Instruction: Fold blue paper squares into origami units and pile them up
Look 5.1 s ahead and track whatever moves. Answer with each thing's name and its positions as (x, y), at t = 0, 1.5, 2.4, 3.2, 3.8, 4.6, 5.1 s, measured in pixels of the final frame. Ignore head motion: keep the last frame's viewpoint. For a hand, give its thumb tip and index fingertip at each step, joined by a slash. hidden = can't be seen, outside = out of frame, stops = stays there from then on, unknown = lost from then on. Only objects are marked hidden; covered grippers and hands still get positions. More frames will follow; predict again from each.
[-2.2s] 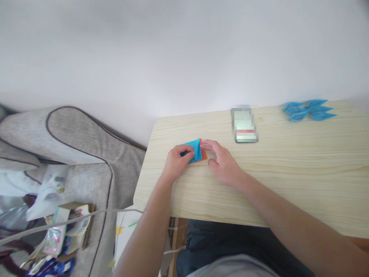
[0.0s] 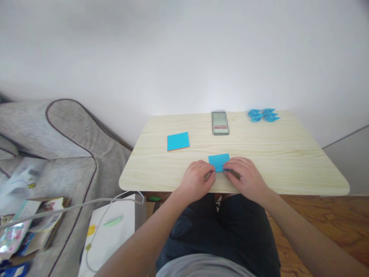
right hand: (227, 173)/(223, 170) (235, 172)/(229, 166) (225, 166)/(225, 163) (224, 166)/(224, 163) (224, 165)/(224, 163) (227, 163)/(228, 154) (226, 162)/(227, 151)

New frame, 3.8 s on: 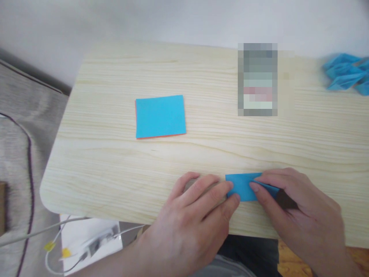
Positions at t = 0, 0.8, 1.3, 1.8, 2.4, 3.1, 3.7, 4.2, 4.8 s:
blue paper square: (249, 187) (249, 187) (249, 186) (252, 171) (251, 173) (260, 171) (298, 192) (285, 198) (323, 168)
left hand: (226, 215)/(244, 201) (229, 210)/(244, 202) (225, 216)/(241, 205) (241, 221)/(251, 196) (244, 218)/(253, 196) (257, 203)/(259, 195) (274, 201)/(269, 200) (263, 205)/(284, 204) (300, 188)/(285, 172)
right hand: (256, 187)/(257, 183) (261, 182)/(269, 166) (260, 179)/(273, 162) (255, 183)/(283, 154) (276, 167)/(287, 145) (285, 169)/(281, 152) (300, 182)/(290, 174) (287, 189)/(271, 150) (320, 186)/(305, 185)

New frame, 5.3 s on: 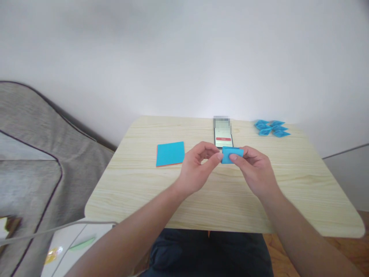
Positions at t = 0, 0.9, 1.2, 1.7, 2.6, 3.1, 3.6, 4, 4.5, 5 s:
blue paper square: (232, 155) (223, 156) (222, 156) (221, 157) (222, 160) (226, 171) (223, 163) (221, 161) stops
left hand: (223, 155)/(220, 154) (218, 157)/(215, 158) (217, 156)/(215, 159) (216, 155)/(214, 160) (219, 157)/(216, 165) (224, 166)/(214, 173) (221, 157)/(216, 169) (220, 157)/(211, 169) stops
right hand: (230, 157)/(232, 159) (221, 158)/(228, 158) (222, 157)/(227, 152) (222, 155)/(224, 153) (221, 159)/(221, 163) (223, 160)/(224, 167) (226, 154)/(227, 161) (225, 154)/(226, 161) (225, 157)/(224, 156) (224, 158)/(223, 154)

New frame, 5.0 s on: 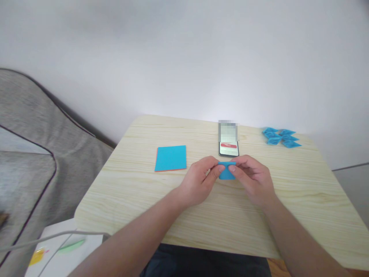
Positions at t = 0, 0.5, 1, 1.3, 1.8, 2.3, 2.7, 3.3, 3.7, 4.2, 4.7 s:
blue paper square: (227, 170) (227, 174) (228, 168) (227, 167) (227, 160) (224, 164) (225, 164) (223, 170) (222, 172) (228, 191) (226, 192)
left hand: (224, 167)/(216, 177) (224, 169)/(215, 179) (226, 170)/(214, 181) (225, 169)/(215, 179) (222, 165)/(219, 171) (219, 162)/(219, 165) (219, 167)/(220, 164) (216, 169)/(218, 166) (216, 172)/(221, 162) (218, 200)/(230, 198) (216, 206)/(227, 203)
right hand: (231, 169)/(230, 165) (232, 167)/(230, 169) (234, 162)/(232, 166) (233, 164)/(230, 167) (230, 166)/(230, 166) (229, 167)/(228, 167) (228, 168)/(226, 163) (228, 173)/(222, 164) (233, 185)/(226, 185) (241, 209)/(232, 205) (239, 204)/(236, 202)

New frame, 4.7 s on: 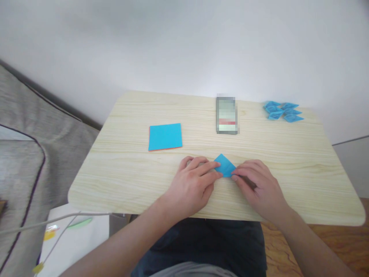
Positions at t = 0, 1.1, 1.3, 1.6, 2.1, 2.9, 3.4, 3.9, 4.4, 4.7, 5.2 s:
blue paper square: (224, 167) (222, 165) (222, 165) (222, 165) (223, 165) (224, 178) (226, 177) (226, 177) stops
left hand: (213, 180)/(224, 177) (215, 182)/(226, 176) (215, 184)/(228, 175) (215, 185)/(228, 177) (216, 185)/(227, 178) (213, 195)/(226, 186) (218, 188)/(224, 186) (221, 182)/(220, 182) (221, 178)/(218, 180) stops
right hand: (236, 178)/(233, 176) (230, 169)/(234, 171) (231, 170)/(234, 172) (232, 169)/(235, 167) (237, 173)/(241, 169) (231, 181)/(231, 169) (232, 186)/(231, 171) (233, 185)/(228, 181) (232, 186)/(229, 182) (231, 186)/(229, 183) (229, 185)/(229, 183)

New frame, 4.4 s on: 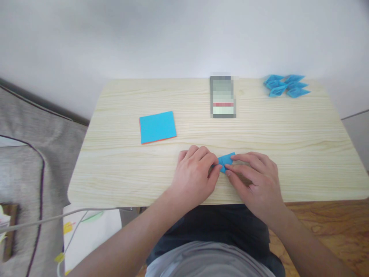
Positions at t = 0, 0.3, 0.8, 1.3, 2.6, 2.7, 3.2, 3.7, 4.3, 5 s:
blue paper square: (225, 162) (225, 162) (224, 161) (224, 162) (222, 165) (221, 166) (219, 177) (221, 181) (221, 184) (222, 192)
left hand: (219, 165)/(217, 168) (219, 166)/(216, 167) (219, 165)/(215, 167) (218, 164)/(216, 164) (211, 169)/(219, 160) (212, 176)/(220, 164) (216, 171)/(218, 164) (217, 177)/(213, 172) (218, 183)/(215, 179) (218, 208)/(221, 194)
right hand: (231, 172)/(228, 169) (230, 172)/(228, 169) (228, 171)/(228, 169) (229, 173)/(225, 166) (230, 172)/(227, 162) (230, 172)/(228, 158) (226, 169)/(226, 144) (231, 177)/(232, 168) (228, 187)/(225, 177) (237, 204)/(231, 203)

